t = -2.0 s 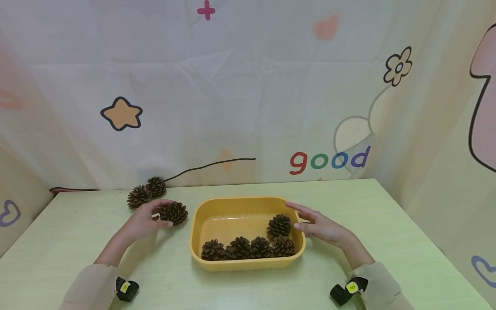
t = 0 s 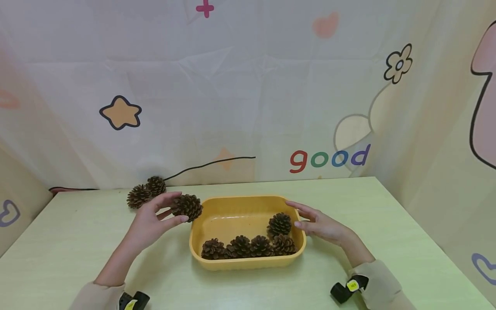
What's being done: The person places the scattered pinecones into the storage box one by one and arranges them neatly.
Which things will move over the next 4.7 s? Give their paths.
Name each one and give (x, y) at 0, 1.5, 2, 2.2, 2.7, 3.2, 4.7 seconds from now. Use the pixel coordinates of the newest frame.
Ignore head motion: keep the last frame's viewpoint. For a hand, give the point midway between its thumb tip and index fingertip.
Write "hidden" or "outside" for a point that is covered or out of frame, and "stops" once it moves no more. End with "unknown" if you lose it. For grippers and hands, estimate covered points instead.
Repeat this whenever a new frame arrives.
brown pinecone: (188, 208) (232, 214) (244, 216) (247, 218) (250, 220) (253, 223) (255, 226)
left hand: (192, 201) (235, 209) (247, 210) (250, 211) (254, 211) (256, 215) (258, 217)

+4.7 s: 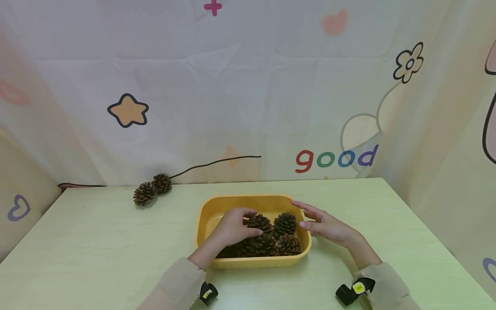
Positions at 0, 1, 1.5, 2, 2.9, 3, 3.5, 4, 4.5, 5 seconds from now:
left hand: (263, 217) (242, 207) (216, 203) (195, 200) (168, 189) (165, 188) (158, 185) stops

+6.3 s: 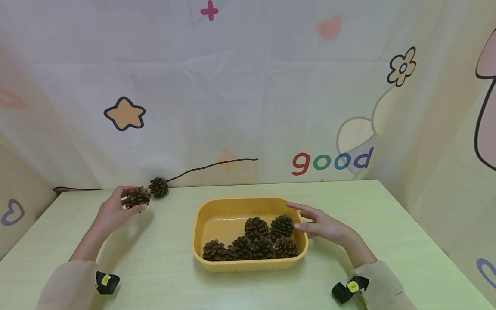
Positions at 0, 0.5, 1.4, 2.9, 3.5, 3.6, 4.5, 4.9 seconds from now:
brown pinecone: (137, 197) (147, 202) (186, 209) (222, 214) (227, 215) (228, 216) (233, 225) (232, 227)
left hand: (151, 192) (160, 195) (196, 205) (229, 211) (235, 209) (236, 211) (238, 220) unknown

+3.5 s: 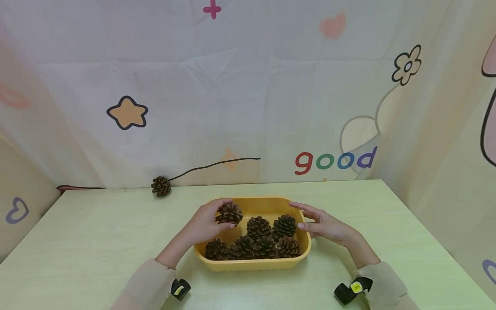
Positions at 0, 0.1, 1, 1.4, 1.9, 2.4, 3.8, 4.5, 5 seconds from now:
brown pinecone: (229, 214) (230, 216) (235, 224) (234, 226) stops
left hand: (237, 208) (238, 210) (241, 220) unknown

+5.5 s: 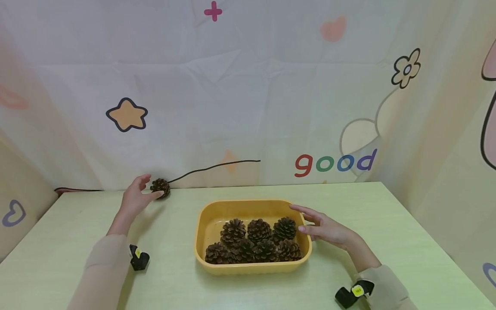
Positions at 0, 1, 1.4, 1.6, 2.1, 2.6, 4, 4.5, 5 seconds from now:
small brown pinecone: (160, 189) (162, 191) (162, 190) (163, 191) (169, 198) (183, 206) (212, 222) (211, 225) (213, 228)

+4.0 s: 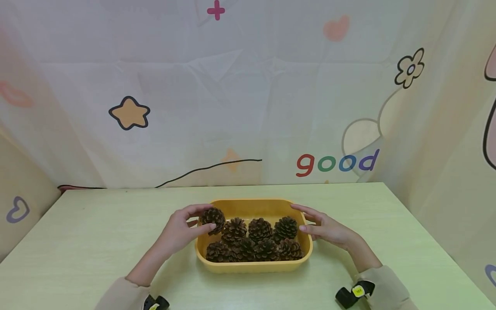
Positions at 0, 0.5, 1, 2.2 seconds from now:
small brown pinecone: (213, 220) (213, 224) (214, 227) (215, 231)
left hand: (219, 211) (221, 215) (219, 218) (223, 223)

